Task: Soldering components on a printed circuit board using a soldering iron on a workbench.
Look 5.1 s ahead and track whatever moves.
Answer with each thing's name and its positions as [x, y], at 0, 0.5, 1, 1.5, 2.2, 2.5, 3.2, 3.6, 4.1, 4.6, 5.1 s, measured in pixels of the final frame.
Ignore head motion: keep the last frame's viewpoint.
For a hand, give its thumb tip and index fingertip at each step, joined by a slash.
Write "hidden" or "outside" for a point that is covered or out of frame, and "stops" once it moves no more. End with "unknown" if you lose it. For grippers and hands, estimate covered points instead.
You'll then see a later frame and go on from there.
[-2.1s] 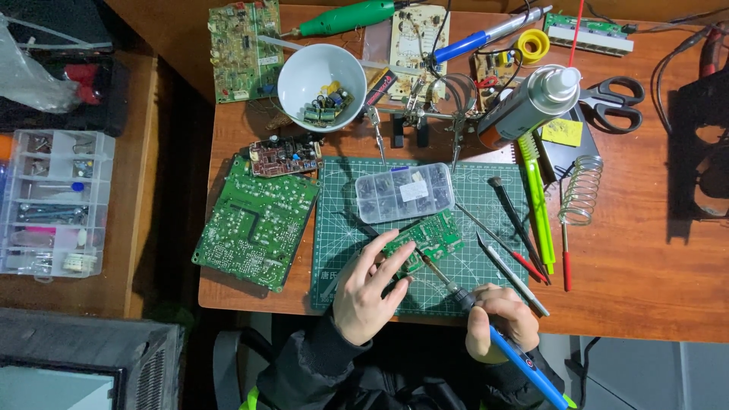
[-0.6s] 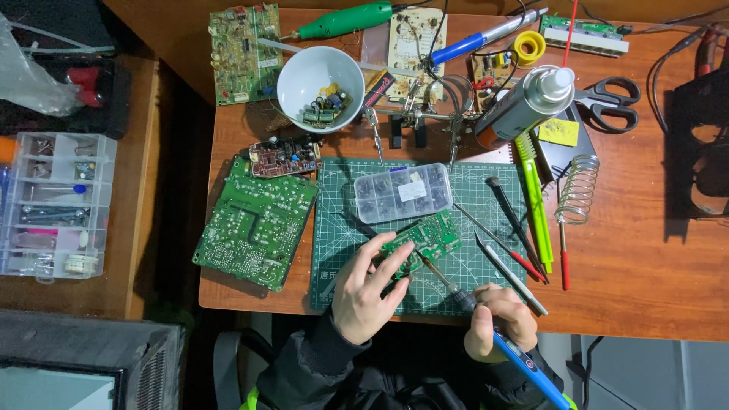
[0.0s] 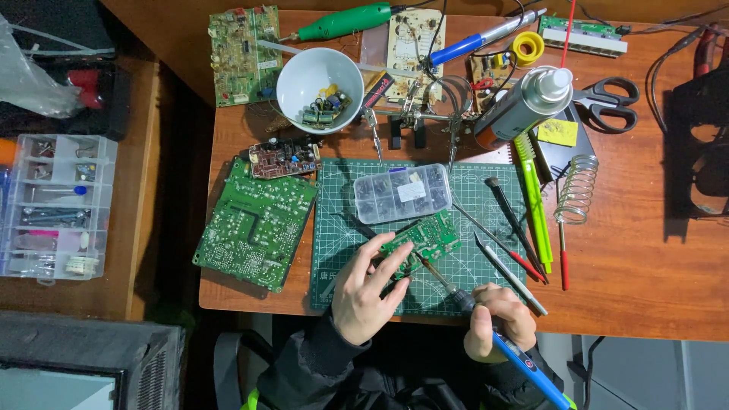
right hand: [479, 308]/[482, 313] [479, 308]/[481, 312] [479, 308]/[481, 313] [476, 306]/[478, 312] [492, 297]/[494, 305] [489, 297]/[492, 306] [485, 302]/[484, 310] [481, 303]/[481, 308] [476, 300]/[479, 308] [478, 300]/[479, 308] [482, 304]/[481, 306]

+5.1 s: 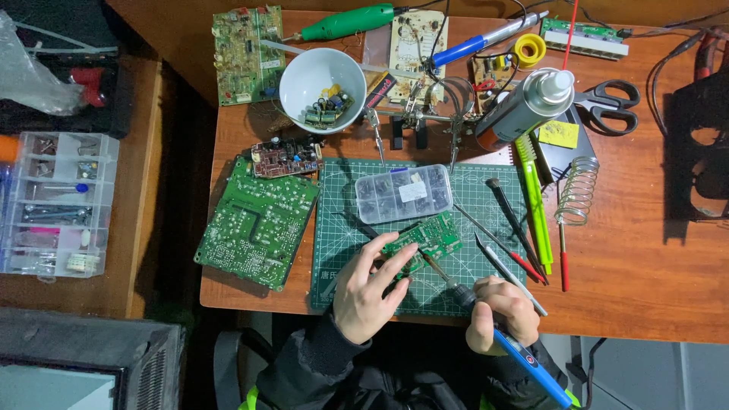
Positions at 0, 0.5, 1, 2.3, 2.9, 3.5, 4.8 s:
blue soldering iron with dark grip: [497, 333] [495, 329] [495, 330] [494, 330] [495, 331] [497, 331] [514, 304]
right hand: [483, 305]/[481, 307] [480, 300]/[481, 306] [480, 302]/[480, 307] [477, 301]/[480, 307] [479, 301]/[479, 307] [482, 303]/[482, 308] [485, 293]/[495, 279]

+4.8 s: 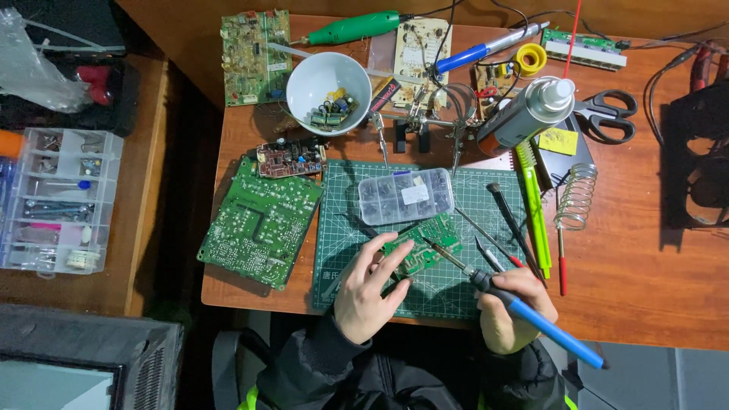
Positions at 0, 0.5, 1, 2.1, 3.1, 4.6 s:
blue soldering iron with dark grip: [515, 305] [499, 324] [494, 322] [492, 324] [495, 326] [493, 333]
right hand: [486, 295]/[496, 281] [473, 295]/[482, 298] [468, 293]/[478, 297] [467, 294]/[474, 297] [471, 297]/[479, 301] [465, 304]/[475, 304]

